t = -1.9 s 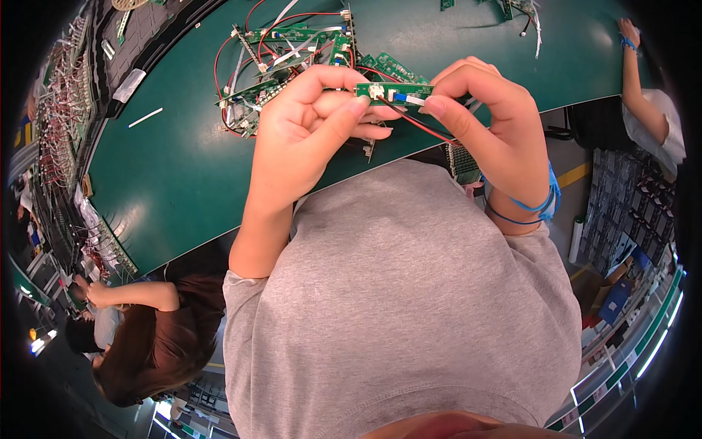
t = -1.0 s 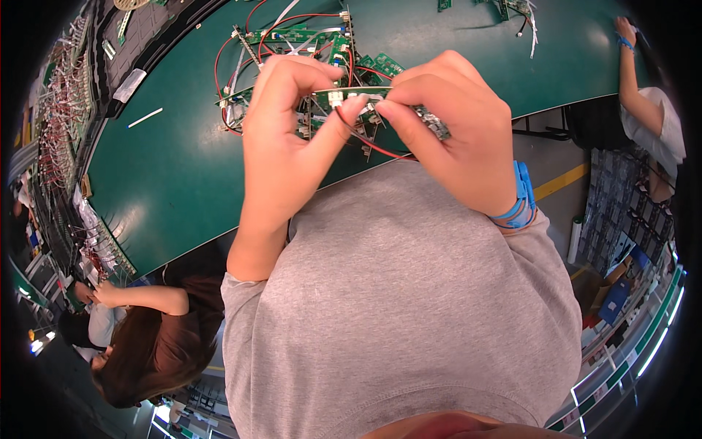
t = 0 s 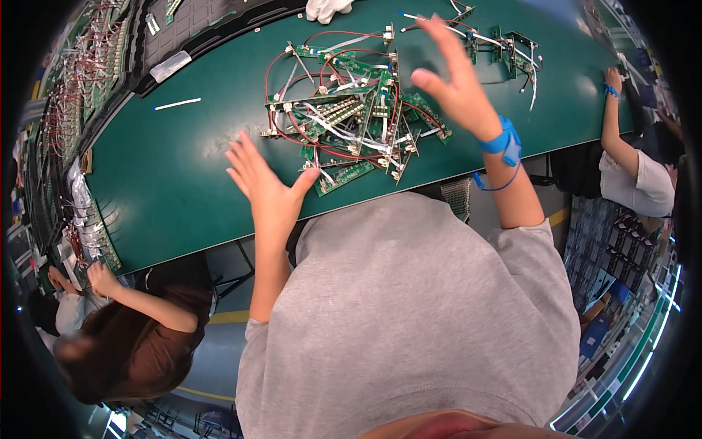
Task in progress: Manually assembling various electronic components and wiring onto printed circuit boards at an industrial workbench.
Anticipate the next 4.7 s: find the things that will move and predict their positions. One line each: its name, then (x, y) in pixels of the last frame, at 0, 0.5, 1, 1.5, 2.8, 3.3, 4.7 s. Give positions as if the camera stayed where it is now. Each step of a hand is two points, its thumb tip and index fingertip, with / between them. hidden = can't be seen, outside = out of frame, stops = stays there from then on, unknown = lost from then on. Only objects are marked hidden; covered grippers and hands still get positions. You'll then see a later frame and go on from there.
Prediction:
bunch of wired circuit boards: (351, 112) (351, 105) (497, 19) (590, 66) (581, 58) (591, 18) (591, 18)
left hand: (323, 170)/(239, 135) (354, 123)/(290, 79) (484, 102)/outside (570, 64)/(576, 23) (287, 104)/(283, 78) (280, 117)/(277, 95) (176, 24)/(163, 22)
right hand: (411, 79)/(423, 24) (352, 125)/(349, 64) (441, 105)/outside (592, 62)/(597, 62) (597, 50)/(606, 55) (467, 48)/(474, 38) (299, 151)/(290, 150)

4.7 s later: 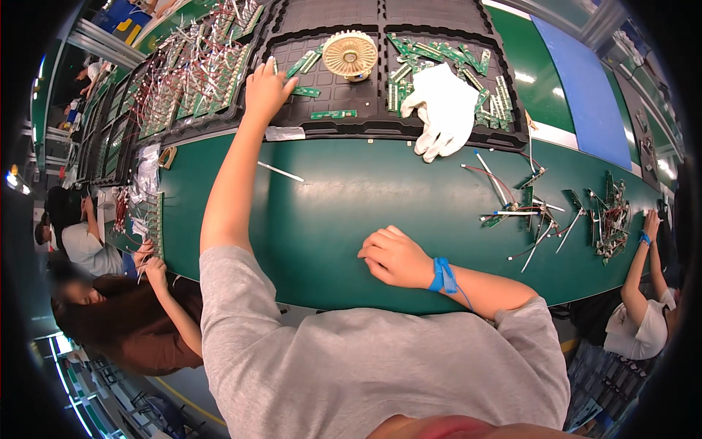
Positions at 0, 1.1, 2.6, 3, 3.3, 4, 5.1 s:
circuit board with red lead and white ribbon: (496, 218) (496, 218) (496, 218) (496, 218) (496, 218) (496, 218) (550, 215)
left hand: (295, 81)/(283, 70) (327, 111)/(307, 98) (333, 106)/(321, 94) (318, 65)/(304, 59) (328, 67)/(310, 67) (343, 184)/(325, 172) (398, 226)/(413, 213)

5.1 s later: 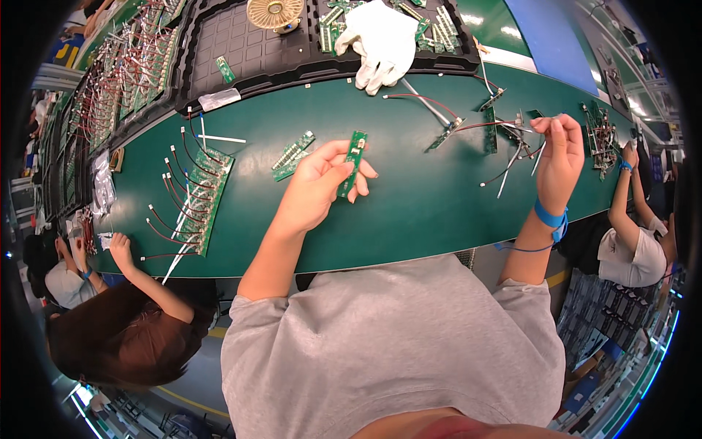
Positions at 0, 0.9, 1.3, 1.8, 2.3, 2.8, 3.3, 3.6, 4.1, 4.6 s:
narrow green circuit board: (353, 165) (353, 175) (346, 168) (368, 178) (369, 175) (369, 176) (369, 175) (369, 174) (343, 162) (342, 164)
circuit board with red lead and white ribbon: (518, 130) (379, 186) (375, 186) hidden hidden hidden hidden hidden (394, 163) (383, 169)
left hand: (350, 162)/(364, 146) (340, 155)/(366, 152) (340, 151)/(345, 151) (344, 155)/(354, 159) (346, 158)/(356, 161) unknown
right hand: (555, 121)/(550, 117) (380, 174)/(379, 174) (376, 176)/(378, 178) (376, 177)/(379, 182) (377, 174)/(379, 181) (378, 175)/(382, 182) (376, 176)/(381, 181) (373, 180)/(377, 182) (431, 226)/(448, 208) (348, 223)/(336, 213)

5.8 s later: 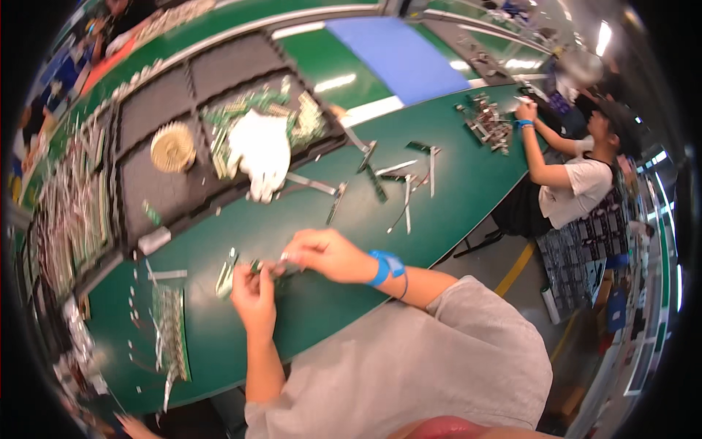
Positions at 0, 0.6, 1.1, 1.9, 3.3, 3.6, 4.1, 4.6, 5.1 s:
narrow green circuit board: (264, 268) (274, 259) (283, 257) (276, 259) stops
narrow green circuit board: (235, 275) (235, 275) (235, 275) (236, 270) (291, 258) (301, 259) (298, 258) (299, 263) (300, 275)
circuit board with red lead and white ribbon: (336, 203) (336, 203) (336, 203) hidden (323, 269) hidden hidden hidden hidden
left hand: (266, 267)/(261, 265) (283, 261)/(278, 260) (292, 262)/(287, 261) (242, 273)/(229, 256) (299, 267)/(297, 250) (301, 270)/(300, 254) (297, 270)/(294, 252) (301, 273)/(302, 260) (302, 275)/(307, 274)
right hand: (293, 254)/(287, 259) (291, 257)/(293, 258) (295, 254)/(303, 255) (307, 195)/(304, 178) (310, 253)/(306, 251) (308, 255)/(311, 253) (312, 258)/(314, 255) (311, 259)/(315, 258) (310, 264)/(311, 263)

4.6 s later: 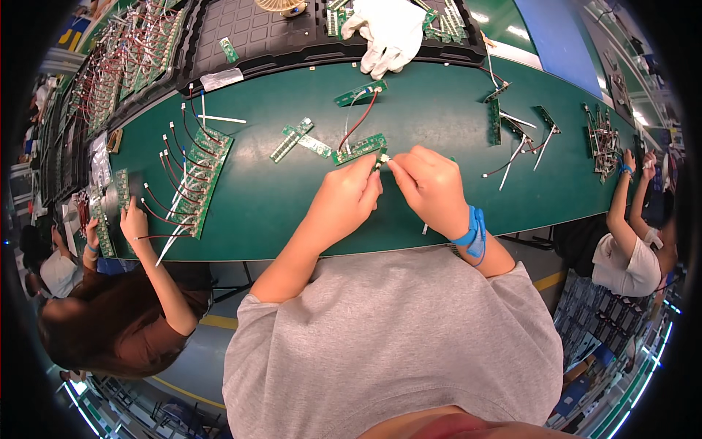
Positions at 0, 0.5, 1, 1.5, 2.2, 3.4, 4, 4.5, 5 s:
narrow green circuit board: (380, 162) (374, 176) (379, 199) (383, 196) (399, 178) (398, 163) stops
circuit board with red lead and white ribbon: hidden hidden (406, 162) (405, 150) (401, 126) stops
left hand: (375, 175)/(382, 162) (376, 177)/(380, 178) (367, 153)/(370, 180) (367, 157)/(368, 182) (363, 163)/(374, 178) (364, 155)/(377, 167) stops
right hand: (395, 165)/(400, 165) (391, 169)/(394, 168) (455, 160)/(435, 153) (460, 151)/(448, 129) (424, 157)/(420, 153) (406, 167)/(413, 166) stops

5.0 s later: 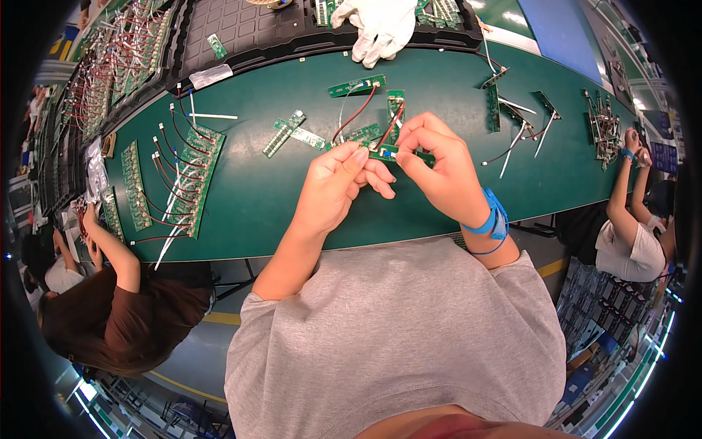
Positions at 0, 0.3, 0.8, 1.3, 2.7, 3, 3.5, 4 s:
narrow green circuit board: (393, 155) (392, 155) (390, 159) (383, 164) (387, 118) stops
narrow green circuit board: (285, 134) (285, 134) (285, 134) (285, 134) (281, 134) (271, 134) (327, 130) (387, 154)
circuit board with red lead and white ribbon: (516, 115) (516, 115) (516, 115) (516, 115) (516, 115) (494, 127) (451, 151) (401, 179)
right hand: (403, 156)/(407, 156) (403, 156)/(406, 156) (396, 162)/(399, 160) (391, 172)/(398, 170) (517, 142)/(517, 129) (491, 164)/(491, 156) (467, 130)/(464, 124) (401, 159)/(395, 156)

